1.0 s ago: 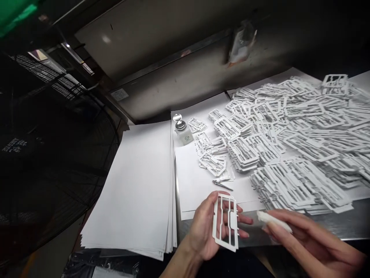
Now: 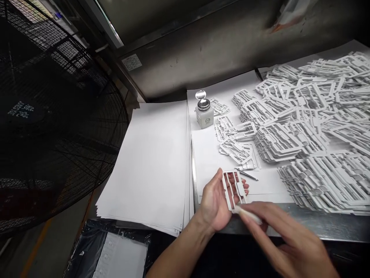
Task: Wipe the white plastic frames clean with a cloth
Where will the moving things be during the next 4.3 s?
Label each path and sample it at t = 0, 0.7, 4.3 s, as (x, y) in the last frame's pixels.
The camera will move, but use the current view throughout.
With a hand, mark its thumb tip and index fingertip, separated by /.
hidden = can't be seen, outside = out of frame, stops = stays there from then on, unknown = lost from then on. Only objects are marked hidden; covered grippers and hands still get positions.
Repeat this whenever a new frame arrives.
folded white cloth: (249, 215) (257, 212) hidden
white plastic frame: (234, 191) (232, 204) (226, 199)
left hand: (219, 168)/(237, 176) (221, 175)/(248, 185) (249, 202)/(245, 200)
right hand: (248, 224)/(243, 209) (253, 214)/(250, 201) unknown

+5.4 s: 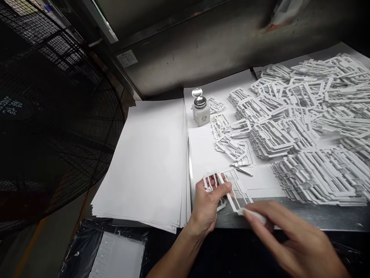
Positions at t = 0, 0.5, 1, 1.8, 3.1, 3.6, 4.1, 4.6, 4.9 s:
folded white cloth: (253, 216) (260, 222) (254, 181) (235, 208) hidden hidden hidden (254, 174) (268, 177)
white plastic frame: (213, 188) (216, 183) (228, 195) (220, 187) (225, 189) (232, 190) (223, 199) (225, 199) (222, 197)
white plastic frame: (236, 191) (238, 193) (230, 196) (226, 186) hidden hidden hidden hidden hidden
white plastic frame: hidden hidden hidden hidden (348, 135) (298, 165) (240, 200) (241, 202) (238, 198)
left hand: (232, 182)/(227, 180) (232, 178)/(225, 175) (217, 172)/(240, 181) (214, 168)/(229, 172) (233, 176)/(232, 173) (252, 184)/(248, 177) (227, 186)/(242, 185) (230, 188)/(244, 188) (226, 184)/(242, 185)
right hand: (257, 222)/(252, 209) (250, 216)/(247, 209) (253, 187)/(251, 176) (240, 213)/(235, 202) (358, 123)/(365, 131) unknown

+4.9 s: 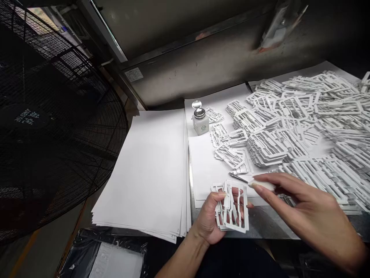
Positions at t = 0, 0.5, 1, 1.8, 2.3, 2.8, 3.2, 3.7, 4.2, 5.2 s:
folded white cloth: (262, 185) (258, 221) (255, 222) (266, 233) (250, 186) (260, 211) (281, 206) (262, 235) (326, 215) (294, 223)
white plastic frame: (220, 205) (218, 203) (219, 198) (223, 193) (226, 207) (220, 202) (218, 203) (219, 202) (227, 201) (232, 204)
white plastic frame: (236, 206) (232, 204) (237, 207) (244, 202) (238, 211) (233, 203) (232, 206) (240, 202) hidden hidden
left hand: (224, 192)/(239, 193) (221, 191)/(234, 190) (231, 195)/(238, 191) (246, 197)/(235, 185) (227, 190)/(245, 193) (223, 186)/(237, 186) (221, 187)/(237, 187) (220, 183)/(239, 184) (230, 191)/(231, 183) (249, 203)/(239, 184)
right hand: (257, 187)/(255, 178) (253, 222)/(249, 208) (248, 225)/(245, 208) (252, 227)/(256, 229) (253, 190)/(250, 180) (255, 216)/(255, 201) (276, 212)/(276, 202) (242, 238)/(243, 230) (313, 202)/(297, 194) unknown

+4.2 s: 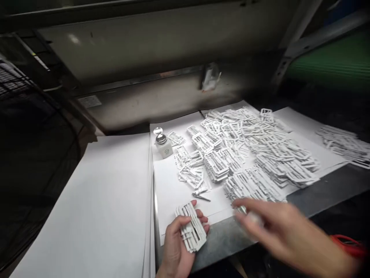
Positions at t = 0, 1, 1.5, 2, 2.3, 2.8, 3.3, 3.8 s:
folded white cloth: (254, 219) (241, 233) (235, 239) (231, 219) (195, 215) (219, 254) (232, 237) (226, 240)
white plastic frame: (191, 227) (194, 229) (185, 234) (178, 232) (180, 230) (174, 226) stops
white plastic frame: hidden hidden (210, 225) (200, 232) (202, 239) (195, 226) stops
left hand: (192, 215)/(195, 205) (205, 224)/(200, 204) (200, 226)/(196, 212) (195, 223)/(196, 222) (195, 225)/(196, 226) (190, 219)/(190, 216) stops

